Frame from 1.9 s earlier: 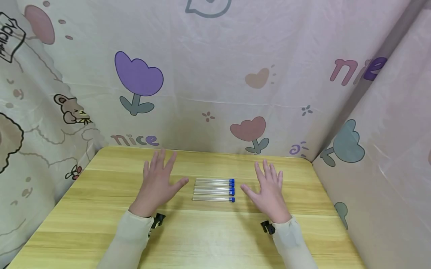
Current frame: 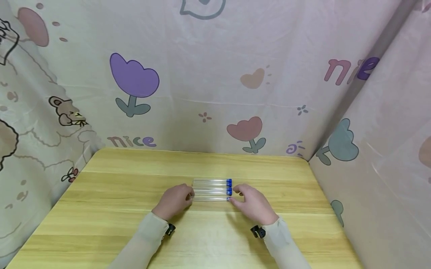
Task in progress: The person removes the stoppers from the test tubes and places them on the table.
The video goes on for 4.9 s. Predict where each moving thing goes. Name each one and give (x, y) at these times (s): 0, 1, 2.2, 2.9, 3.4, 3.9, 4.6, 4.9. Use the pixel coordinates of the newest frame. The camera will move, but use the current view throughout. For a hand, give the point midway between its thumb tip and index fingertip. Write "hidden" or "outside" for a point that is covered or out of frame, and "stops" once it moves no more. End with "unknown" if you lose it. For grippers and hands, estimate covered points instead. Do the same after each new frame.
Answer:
clear test tube: (209, 200) (210, 200) (210, 179) (212, 181) (211, 182) (212, 184) stops
blue stopper: (229, 200) (229, 200) (234, 176) (239, 182) (238, 184) stops
left hand: (187, 201) (188, 203) (185, 188) (184, 185) (184, 185) (185, 184) (187, 189) (187, 190)
right hand: (227, 196) (228, 195) (230, 182) (234, 186) (231, 189) (235, 190) (241, 189) (240, 189)

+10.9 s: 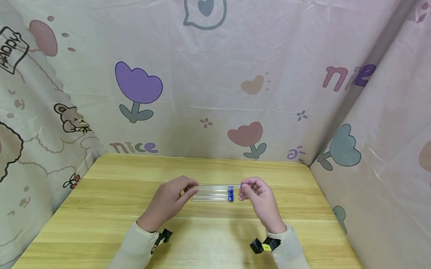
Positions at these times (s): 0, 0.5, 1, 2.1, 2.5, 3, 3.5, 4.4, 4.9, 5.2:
clear test tube: (218, 187) (218, 187) (219, 187) (218, 187) (216, 185) (213, 192) (212, 198) (211, 205) stops
blue stopper: (242, 186) (243, 186) (243, 186) (244, 186) (244, 186) (246, 184) (246, 184) (238, 193) (244, 194) (248, 196)
left hand: (193, 191) (193, 190) (193, 193) (193, 192) (190, 190) (191, 196) (192, 201) (188, 208) stops
right hand: (238, 187) (238, 187) (239, 188) (238, 188) (239, 187) (240, 186) (239, 187) (232, 196) (238, 198) (242, 201)

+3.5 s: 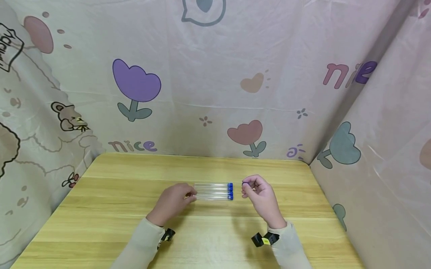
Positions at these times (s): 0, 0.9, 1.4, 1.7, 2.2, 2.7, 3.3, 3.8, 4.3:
clear test tube: (211, 197) (210, 203) stops
blue stopper: (245, 183) (238, 191) (244, 192) (247, 195) (251, 200) (252, 202) (252, 204) stops
left hand: (191, 200) (188, 207) (187, 208) (187, 208) (187, 206) (186, 205) (185, 200) (188, 201) (189, 200)
right hand: (238, 185) (231, 194) (238, 197) (242, 200) (244, 204) (246, 208) (246, 207) (248, 194) (247, 193)

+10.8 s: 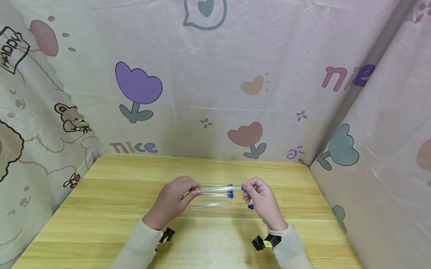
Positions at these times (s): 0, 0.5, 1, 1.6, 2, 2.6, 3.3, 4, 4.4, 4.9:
clear test tube: (220, 188) (220, 189) (219, 188) (219, 186) (218, 187) (219, 188) (217, 187) (212, 191) (211, 195) (211, 201)
left hand: (196, 193) (194, 195) (190, 194) (195, 189) (195, 190) (195, 191) (192, 191) (191, 195) (190, 196) (188, 204)

